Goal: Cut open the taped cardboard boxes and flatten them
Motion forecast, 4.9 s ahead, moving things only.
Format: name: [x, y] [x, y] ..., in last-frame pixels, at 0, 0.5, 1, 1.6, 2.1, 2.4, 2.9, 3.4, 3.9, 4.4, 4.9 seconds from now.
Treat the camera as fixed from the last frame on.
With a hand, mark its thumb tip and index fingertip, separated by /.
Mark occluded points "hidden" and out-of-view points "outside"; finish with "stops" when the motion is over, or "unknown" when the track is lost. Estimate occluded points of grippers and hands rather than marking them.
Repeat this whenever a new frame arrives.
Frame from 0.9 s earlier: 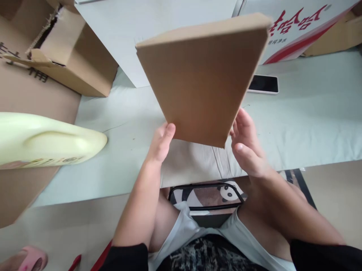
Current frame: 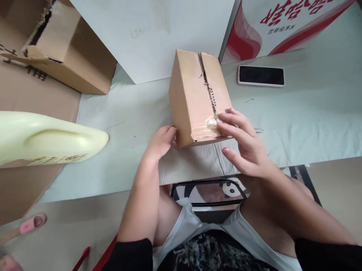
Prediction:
small taped cardboard box: [199, 98] [185, 104] [186, 103] [201, 114] [196, 114] [194, 114] stops
white utility knife: [253, 130] [253, 130] [238, 129] [296, 132] [276, 155] [257, 155] [259, 154] [270, 163] [265, 179] [258, 184] [252, 184]
left hand: [179, 128]/[178, 134] [174, 134]/[181, 121] [174, 132]/[185, 122] [203, 154]/[210, 131] [207, 159]/[199, 129] [209, 158]/[195, 130] [206, 157]/[197, 137] [206, 159]/[200, 140] [209, 160]/[201, 140] stops
right hand: [221, 150]/[214, 127] [206, 157]/[196, 137] [237, 131]/[236, 128] [284, 115]/[296, 128] [302, 168]/[239, 139] [226, 143]/[225, 138] [227, 144]/[229, 137] [229, 154]/[235, 145] [224, 160]/[233, 156] [221, 151]/[229, 155] [221, 151]/[218, 150]

